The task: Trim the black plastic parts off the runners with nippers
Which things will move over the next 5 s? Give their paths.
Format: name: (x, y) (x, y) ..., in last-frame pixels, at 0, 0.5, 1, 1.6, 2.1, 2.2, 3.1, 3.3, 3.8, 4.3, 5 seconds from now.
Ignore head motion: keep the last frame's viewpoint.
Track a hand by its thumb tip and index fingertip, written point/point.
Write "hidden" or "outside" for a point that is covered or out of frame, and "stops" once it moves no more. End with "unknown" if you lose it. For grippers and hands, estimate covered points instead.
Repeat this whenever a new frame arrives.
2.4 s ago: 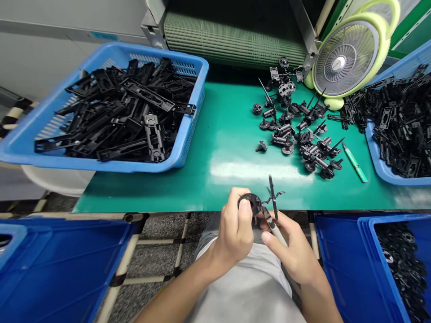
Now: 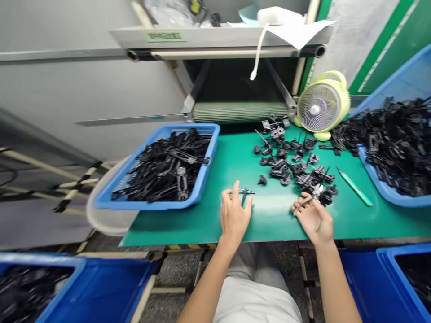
metal nippers with grey handles: (312, 197) (315, 199) (317, 200) (308, 196) (310, 192) (310, 193) (308, 196) (309, 196) (311, 197) (290, 205) (281, 197)
black plastic runner: (245, 194) (28, 292) hidden hidden hidden hidden hidden hidden hidden hidden hidden
black plastic runner: hidden hidden hidden hidden hidden hidden (264, 170) (266, 172) (265, 169) (261, 201) (257, 219)
black plastic block part: hidden hidden hidden hidden hidden hidden hidden hidden (272, 187) (272, 208) (274, 214)
left hand: (248, 196)/(238, 182) (102, 275)/(103, 266) (49, 249)/(58, 238) (262, 129)/(252, 121) (271, 131)/(276, 129) (268, 140)/(273, 139) (267, 191)/(274, 181) (276, 186)/(275, 180) (256, 149)/(259, 148) (242, 201)/(242, 199) (239, 213)/(243, 220)

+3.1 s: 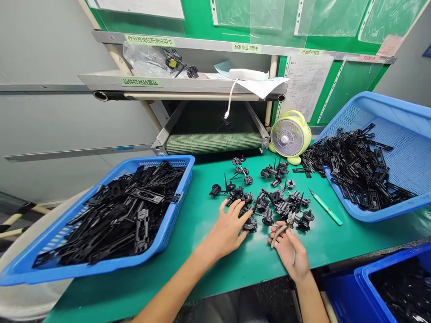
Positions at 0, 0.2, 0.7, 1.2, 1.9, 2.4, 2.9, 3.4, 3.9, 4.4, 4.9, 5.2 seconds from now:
metal nippers with grey handles: (286, 227) (287, 228) (288, 228) (269, 240) (259, 233) (261, 227) (275, 231) (276, 231) (276, 232) (277, 230) (277, 232) (264, 255)
black plastic runner: (242, 203) (244, 205) (241, 204) (239, 240) (235, 264) (236, 259) (211, 244) (222, 231) (205, 254) (217, 244) (218, 238) (213, 237)
black plastic block part: hidden hidden hidden hidden (207, 276) (211, 272) (200, 254) (204, 242) (208, 230) (205, 245) (201, 237) (196, 271)
black plastic block part: hidden hidden (248, 224) (250, 247) (251, 256) (252, 250) hidden hidden hidden hidden hidden (188, 299)
black plastic disc: hidden hidden hidden hidden (240, 288) (242, 278) hidden hidden hidden (230, 246) (215, 255) (211, 254)
black plastic disc: hidden hidden hidden hidden (232, 244) (233, 238) hidden hidden hidden hidden (223, 224) (223, 226)
left hand: (246, 227)/(253, 214) (255, 219)/(254, 213) (229, 186)/(234, 183) (216, 245)/(216, 242) (212, 262)/(217, 268) (209, 251)/(217, 265) (198, 238)/(194, 251) (222, 208)/(216, 216) (218, 238)/(213, 241) (210, 234)/(214, 227) (205, 238)/(207, 234) (192, 262)/(201, 251)
right hand: (288, 229)/(280, 224) (288, 232)/(280, 225) (290, 230)/(282, 225) (257, 251)/(258, 238) (252, 248)/(254, 243) (254, 243)/(254, 236) (275, 232)/(272, 228) (275, 235)/(271, 230) (274, 236)/(270, 231) (273, 238)/(270, 232) (274, 237)/(270, 231) (256, 264)/(255, 248)

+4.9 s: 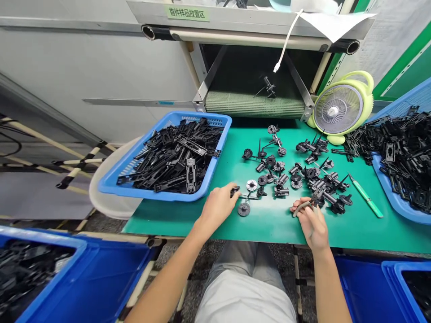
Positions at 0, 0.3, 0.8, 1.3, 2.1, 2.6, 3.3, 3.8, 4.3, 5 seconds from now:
metal nippers with grey handles: (311, 204) (296, 220) (282, 244) (287, 242) (281, 246) (285, 253) (322, 209) (319, 210) (316, 211) (273, 250)
black plastic runner: (248, 196) (244, 194) (244, 194) (244, 194) (244, 194) (244, 194) (244, 194) (244, 194) (244, 194) (255, 204)
black plastic block part: (234, 191) (236, 216) (260, 228) (265, 226) (261, 206) (262, 211) (260, 194) hidden hidden hidden
black plastic block part: hidden (229, 235) (250, 247) (256, 244) (260, 236) (262, 244) (267, 210) (92, 292) hidden hidden
black plastic disc: (252, 186) (252, 187) (252, 187) (252, 187) (252, 187) (252, 187) (252, 187) (252, 187) (252, 187) (271, 196)
left hand: (238, 193)/(238, 190) (234, 208)/(238, 202) (257, 221)/(263, 219) (262, 217)/(268, 216) (267, 206)/(264, 227) (274, 214)/(271, 237) (274, 212)/(265, 196) (86, 268)/(88, 261) (130, 262)/(137, 249) (231, 201)/(242, 219)
right hand: (307, 207)/(302, 201) (287, 225)/(287, 212) (282, 246)/(279, 225) (292, 246)/(285, 225) (286, 248)/(277, 228) (291, 258)/(280, 235) (311, 209)/(312, 202) unknown

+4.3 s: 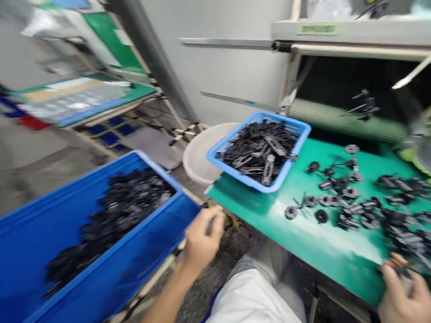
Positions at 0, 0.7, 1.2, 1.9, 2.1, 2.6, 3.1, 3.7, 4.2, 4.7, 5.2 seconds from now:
metal nippers with grey handles: (401, 267) (334, 279) (332, 270) (329, 263) (321, 249) (309, 229) (359, 243) (341, 274) (340, 272) (338, 254) (360, 231)
black plastic runner: (301, 205) (322, 219) (337, 242) (332, 239) (320, 226) (309, 186) (317, 182) (351, 243) (343, 245) (335, 231) (314, 193)
black plastic disc: (291, 213) (305, 219) (317, 244) (314, 241) (304, 229) (275, 202) hidden hidden (303, 241) (298, 229) (293, 218)
black plastic disc: (310, 202) (342, 219) (359, 247) (353, 240) (338, 226) (319, 196) (320, 194) (337, 242) (332, 245) (327, 230) (317, 203)
left hand: (218, 215)/(221, 208) (304, 205)/(307, 227) (314, 227)/(318, 248) (310, 226)/(313, 245) (301, 217)/(304, 233) (277, 194)/(279, 206) (318, 197)/(316, 195) (331, 238)/(329, 242) (325, 243)/(326, 249) (323, 228)/(324, 233) (305, 203)/(305, 201)
right hand: (380, 264)/(384, 257) (328, 285)/(321, 265) (321, 270)/(317, 267) (315, 265)/(322, 274) (310, 249)/(311, 253) (304, 241)/(309, 248) (361, 249)/(344, 239) (329, 276)/(321, 259) (330, 273)/(322, 270) (323, 252)/(324, 257) (356, 236)/(342, 232)

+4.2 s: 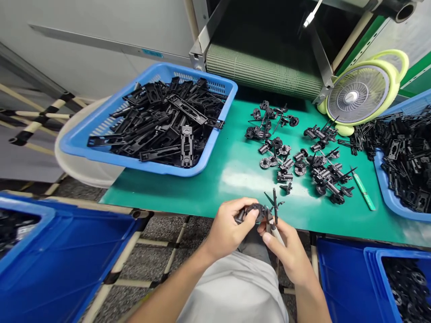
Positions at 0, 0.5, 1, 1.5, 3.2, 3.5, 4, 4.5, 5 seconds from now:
metal nippers with grey handles: (273, 229) (272, 213) (288, 185) (297, 186) (300, 196) (292, 197) (297, 194) stops
black plastic runner: (275, 205) (271, 193) (252, 163) (252, 163) hidden hidden hidden hidden hidden
black plastic disc: (240, 215) (236, 205) (232, 195) hidden hidden hidden hidden hidden hidden
black plastic disc: (257, 214) (254, 200) (242, 176) (419, 262) hidden hidden hidden hidden hidden
black plastic runner: (258, 132) (258, 132) (258, 132) (258, 132) (258, 132) (258, 132) (262, 137) (255, 158) (263, 171)
black plastic block part: hidden hidden hidden hidden hidden hidden hidden (252, 169) (257, 180)
left hand: (257, 211)/(259, 215) (255, 196)/(258, 200) (234, 178)/(236, 175) (404, 237)/(405, 255) outside (236, 201)/(244, 192) (264, 138)/(261, 135) (254, 162)/(246, 156) (256, 175)/(256, 174)
right hand: (263, 235)/(259, 234) (259, 218)/(261, 220) (285, 192)/(276, 191) (298, 187)/(288, 185) (298, 202)/(292, 193) (293, 203)/(286, 194) (298, 200)/(287, 192) stops

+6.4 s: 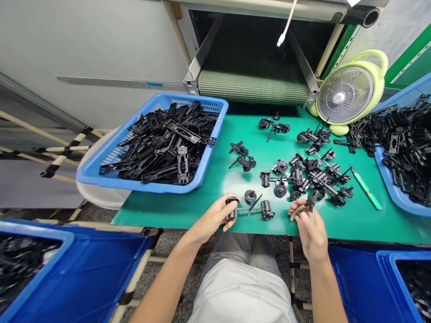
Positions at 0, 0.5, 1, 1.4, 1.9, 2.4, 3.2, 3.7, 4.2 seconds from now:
metal nippers with grey handles: (306, 206) (311, 210) (312, 208) (312, 208) (311, 208) (312, 209) (273, 239) (273, 242) (283, 205)
black plastic runner: (251, 210) (241, 208) (238, 207) (245, 188) (244, 187) (251, 188) (235, 180) stops
black plastic block part: (231, 209) (215, 201) (217, 204) (219, 207) (222, 213) hidden hidden hidden hidden
black plastic block part: (267, 210) (259, 211) (260, 211) (226, 188) (227, 200) (236, 198) (244, 234) (247, 233) (248, 192)
left hand: (240, 200)/(240, 203) (227, 203)/(222, 197) (265, 221)/(259, 214) (223, 193)/(234, 196) (220, 190)/(235, 202) (241, 193)/(241, 201) (248, 221)/(259, 221) (255, 220)/(263, 224) (251, 189)/(250, 185)
right hand: (304, 213)/(299, 204) (310, 214)/(303, 205) (311, 213)/(303, 204) (311, 213)/(302, 205) (311, 213)/(303, 205) (312, 213)/(304, 205) (275, 242)/(264, 223) (278, 247)/(268, 225) (281, 208)/(276, 198)

